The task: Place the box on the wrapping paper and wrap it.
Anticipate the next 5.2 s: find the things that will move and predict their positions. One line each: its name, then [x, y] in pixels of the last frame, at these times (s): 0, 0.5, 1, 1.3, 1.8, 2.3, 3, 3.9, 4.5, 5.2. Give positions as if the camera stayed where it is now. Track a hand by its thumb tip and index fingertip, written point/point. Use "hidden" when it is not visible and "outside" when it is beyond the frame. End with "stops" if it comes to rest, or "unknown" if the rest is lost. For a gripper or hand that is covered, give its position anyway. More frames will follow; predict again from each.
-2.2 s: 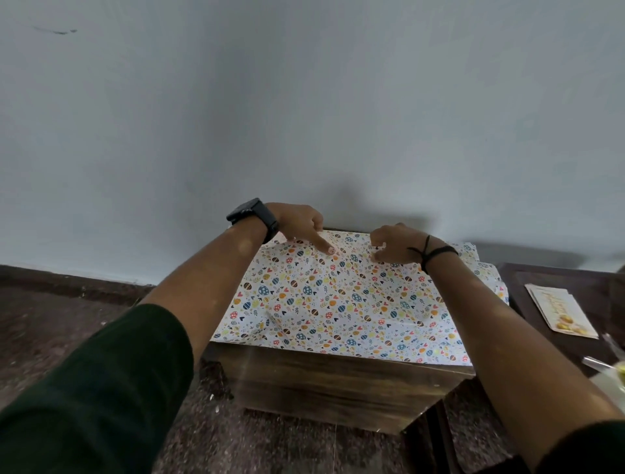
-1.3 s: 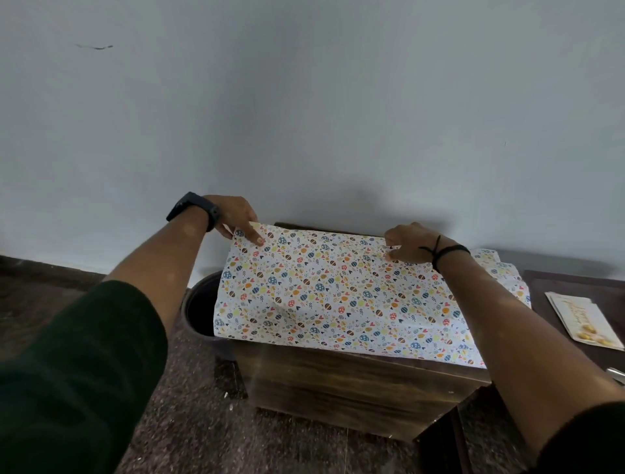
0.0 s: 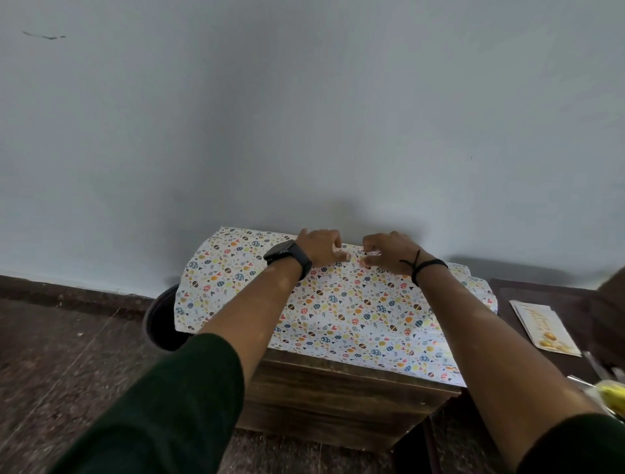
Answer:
box in white patterned wrapping paper: [334, 303] [336, 305] [329, 304] [330, 305] [329, 304] [332, 304] [334, 304] [341, 318] [326, 322] [326, 322]
left hand: [349, 253]/[338, 245] [341, 261]/[333, 259] [342, 262]/[330, 261] [336, 259]/[331, 259] [337, 257]/[331, 258] [340, 260]/[332, 258] [338, 258]/[332, 251] [335, 285]/[341, 282] [348, 294]/[340, 282] [351, 295]/[342, 279]
right hand: [358, 258]/[365, 253] [372, 264]/[374, 254] [483, 346]/[472, 343] [492, 342]/[482, 341] [463, 268]/[483, 277] [374, 254]/[371, 249] [353, 260]/[359, 250] [364, 281]/[362, 284] [483, 360]/[476, 348] [570, 386]/[581, 372]

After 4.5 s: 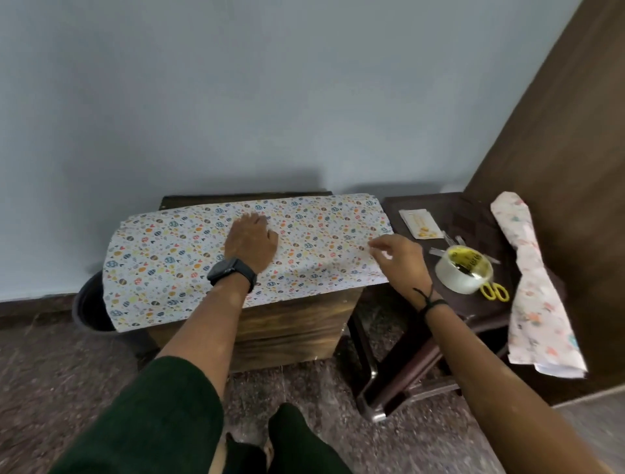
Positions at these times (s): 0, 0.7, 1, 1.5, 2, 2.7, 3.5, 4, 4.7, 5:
box in white patterned wrapping paper: [254, 254] [254, 254] [254, 254] [254, 254] [254, 254] [254, 254] [262, 251] [264, 250] [265, 244] [267, 244]
strip of clear tape: [436, 252] [437, 251] [437, 251] [434, 255] [449, 239] [438, 229] [311, 193] [279, 191] stops
left hand: [270, 228]/[262, 221] [272, 228]/[263, 218] [272, 226]/[262, 216] [273, 226]/[262, 218] [273, 227]/[263, 216] [274, 227]/[264, 217] [264, 215]/[261, 210] [265, 216]/[259, 196] stops
right hand: [373, 249]/[370, 244] [432, 254]/[439, 244] [435, 251]/[439, 241] [431, 252]/[436, 246] [449, 244]/[451, 239] [449, 216]/[446, 219] [303, 196]/[315, 177] [279, 192]/[287, 172] [273, 192]/[276, 188] [275, 193]/[278, 193]

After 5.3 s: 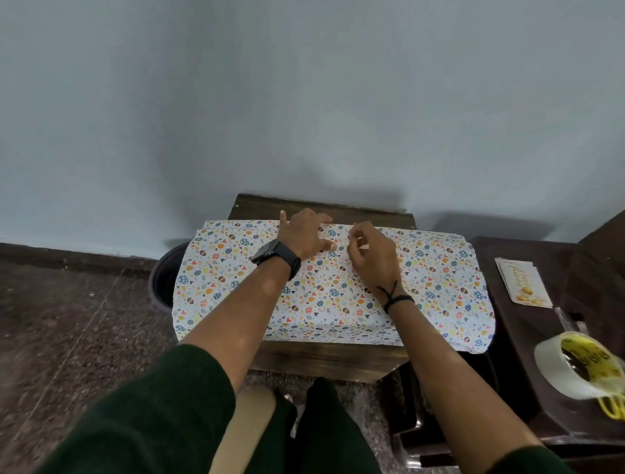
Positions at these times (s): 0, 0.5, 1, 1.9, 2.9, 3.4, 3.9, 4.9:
strip of clear tape: [351, 237] [342, 241] [343, 237] [336, 234] [333, 237] [336, 235] [338, 227] [331, 229]
left hand: [335, 243]/[331, 216] [333, 239]/[330, 237] [328, 237]/[334, 235] [332, 249]/[329, 231] [332, 241]/[326, 232] [335, 240]/[327, 230] [328, 240]/[333, 233] [322, 233]/[325, 218]
right hand: [354, 238]/[351, 235] [343, 244]/[346, 228] [354, 238]/[353, 232] [339, 238]/[336, 221] [335, 239]/[342, 219] [336, 236]/[350, 223] [341, 225]/[351, 224] [334, 244]/[339, 222]

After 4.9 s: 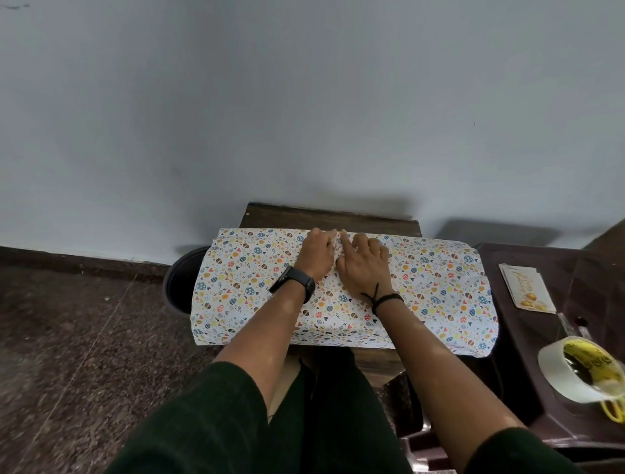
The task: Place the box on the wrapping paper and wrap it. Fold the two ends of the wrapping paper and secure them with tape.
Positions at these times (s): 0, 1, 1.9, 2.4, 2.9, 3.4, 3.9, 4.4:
left hand: [331, 241]/[333, 226] [338, 258]/[336, 232] [314, 253]/[302, 228] [287, 274]/[277, 259] [287, 285]/[279, 276] [274, 307]/[274, 303] [263, 349]/[279, 336] [286, 439]/[265, 357]
right hand: [342, 252]/[346, 230] [344, 264]/[349, 241] [344, 311]/[360, 295] [382, 276]/[396, 258] [369, 294]/[396, 272] [376, 314]/[386, 307] [401, 319]/[378, 320] [376, 421]/[394, 365]

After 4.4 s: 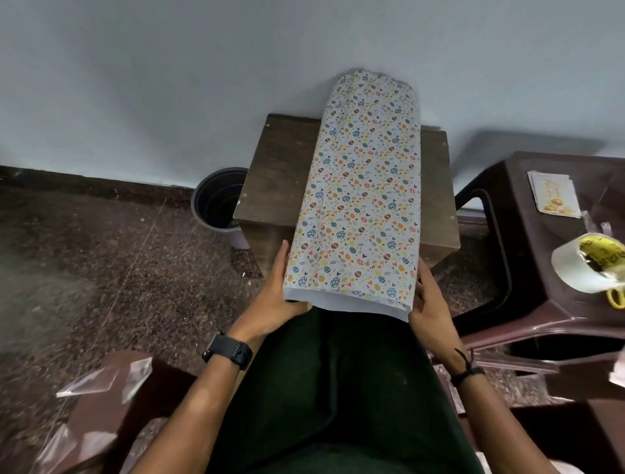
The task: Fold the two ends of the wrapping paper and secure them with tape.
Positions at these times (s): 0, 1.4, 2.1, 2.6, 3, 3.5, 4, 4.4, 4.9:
box in white patterned wrapping paper: [363, 184] [364, 178] [363, 192] [363, 221] [362, 222] [361, 214] stops
left hand: [308, 307]/[289, 243] [330, 272]/[313, 238] [315, 276]/[298, 247] [308, 294]/[303, 258] [310, 294]/[303, 268] [302, 284]/[294, 254] [335, 298]/[326, 272] [329, 303]/[327, 263] [306, 255]/[325, 252]
right hand: [388, 297]/[408, 254] [368, 267]/[388, 241] [382, 288]/[390, 264] [385, 307]/[413, 267] [409, 304]/[405, 266] [315, 235]/[309, 210] [308, 239]/[308, 215] [309, 237]/[317, 214] [421, 268]/[414, 235]

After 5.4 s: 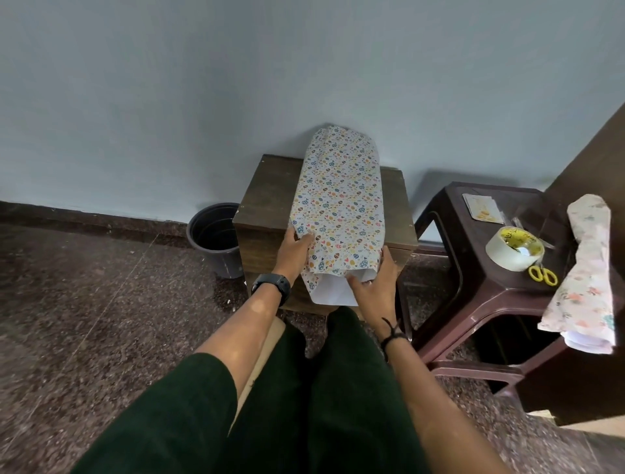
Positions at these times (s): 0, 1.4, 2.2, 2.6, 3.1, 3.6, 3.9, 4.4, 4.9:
left hand: [314, 233]/[304, 224] [314, 232]/[295, 215] [323, 233]/[316, 220] [330, 234]/[323, 215] [327, 235]/[324, 215] [320, 231]/[315, 221] [314, 231]/[301, 230] [314, 222]/[310, 237] [318, 232]/[313, 239]
right hand: [344, 275]/[378, 243] [373, 277]/[370, 246] [377, 265]/[407, 249] [367, 271]/[376, 254] [351, 274]/[358, 260] [369, 262]/[359, 250] [384, 235]/[358, 243] [361, 242]/[355, 239] [360, 244]/[351, 243]

